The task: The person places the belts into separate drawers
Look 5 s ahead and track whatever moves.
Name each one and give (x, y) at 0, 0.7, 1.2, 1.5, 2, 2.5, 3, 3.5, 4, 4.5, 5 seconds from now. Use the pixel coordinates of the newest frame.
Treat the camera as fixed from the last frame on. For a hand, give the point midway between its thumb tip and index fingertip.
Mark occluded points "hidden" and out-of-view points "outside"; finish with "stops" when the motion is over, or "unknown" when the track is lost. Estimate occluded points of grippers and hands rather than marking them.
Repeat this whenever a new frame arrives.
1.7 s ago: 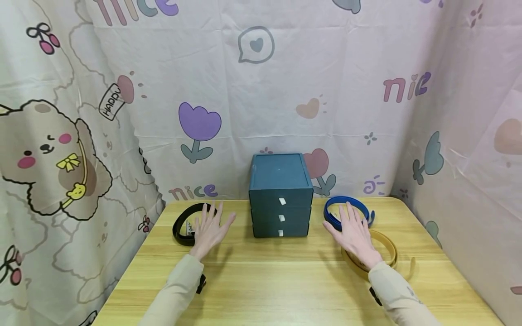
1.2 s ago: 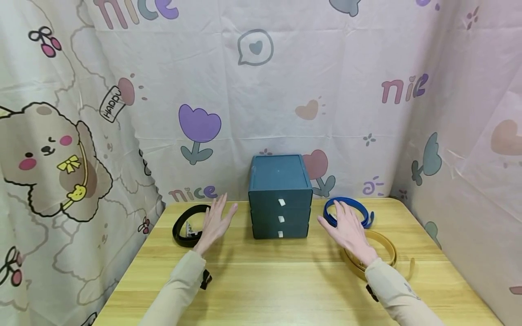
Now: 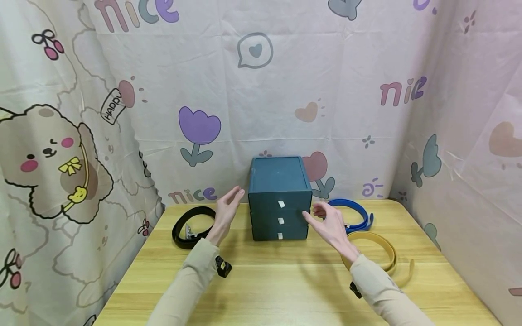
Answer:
left hand: (235, 190) (242, 188) stops
right hand: (303, 212) (288, 210) (280, 208) (277, 208) (275, 207) (275, 207) (275, 208) (277, 211) (278, 215) (277, 218) (277, 221)

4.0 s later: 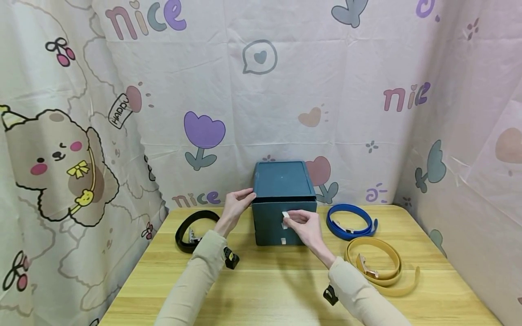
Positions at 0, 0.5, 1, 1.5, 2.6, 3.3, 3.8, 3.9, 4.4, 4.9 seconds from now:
teal drawer with white pull tab: (284, 209) (284, 212) (284, 214) (285, 215) (285, 219) (285, 221) (286, 223) stops
right hand: (282, 219) (280, 222) (281, 225) (281, 228) (281, 238) (282, 244) (283, 248) (284, 249) (285, 252) (285, 254)

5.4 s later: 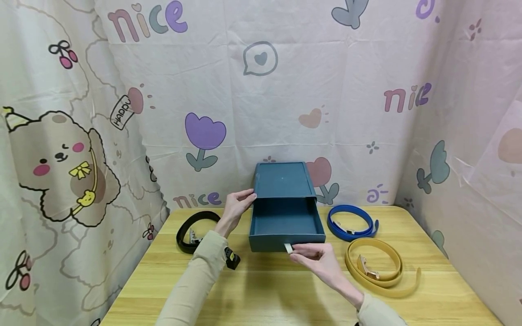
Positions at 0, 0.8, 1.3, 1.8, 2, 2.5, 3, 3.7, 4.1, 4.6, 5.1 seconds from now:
coiled yellow belt: (376, 264) (376, 264) (376, 264) (376, 264) (376, 264) (375, 264) (375, 265) (375, 264) (374, 264) (372, 262) (373, 253)
right hand: (289, 256) (337, 257) (355, 262) (367, 278) (369, 282) (371, 287) (374, 288) (378, 289) (378, 289) (376, 281) (376, 271)

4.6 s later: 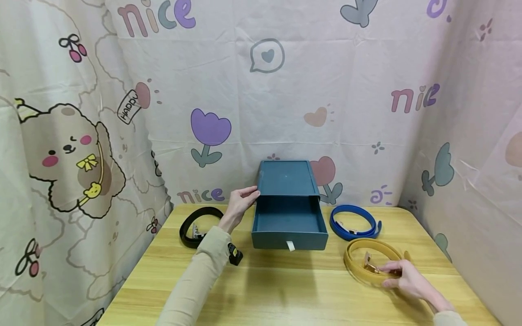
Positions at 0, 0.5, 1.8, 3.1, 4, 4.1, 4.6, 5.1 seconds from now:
coiled yellow belt: (374, 262) (375, 253) (362, 218) (313, 210) (292, 216) (291, 216) (288, 216) (283, 218)
right hand: (377, 282) (378, 271) (368, 235) (319, 224) (296, 228) (295, 228) (290, 226) (288, 227)

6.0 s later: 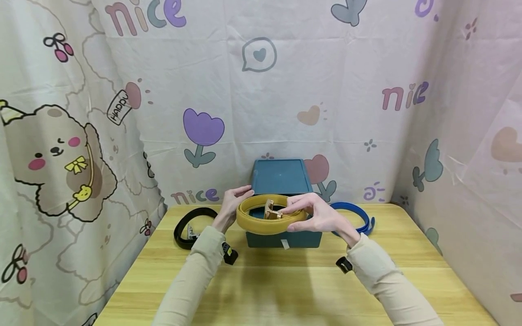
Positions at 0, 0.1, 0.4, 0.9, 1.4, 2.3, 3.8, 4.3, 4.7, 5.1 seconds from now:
coiled yellow belt: (271, 215) (270, 214) (272, 215) (282, 213) (282, 213) stops
right hand: (278, 224) (277, 224) (281, 223) (287, 225) (285, 223) (282, 224) (286, 228) (285, 226) (285, 215) (290, 209)

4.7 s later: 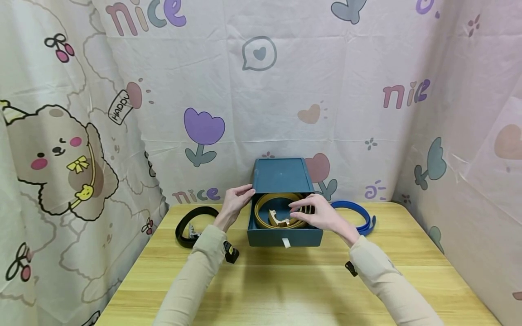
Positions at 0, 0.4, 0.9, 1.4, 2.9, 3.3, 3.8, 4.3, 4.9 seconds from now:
teal drawer with white pull tab: (285, 232) (285, 232) (285, 232) (285, 232) (285, 227) (284, 222) (284, 215) (284, 210) (283, 205)
right hand: (286, 213) (291, 208) (296, 218) (290, 240) (281, 243) (280, 235) (278, 227) (278, 221) (277, 214)

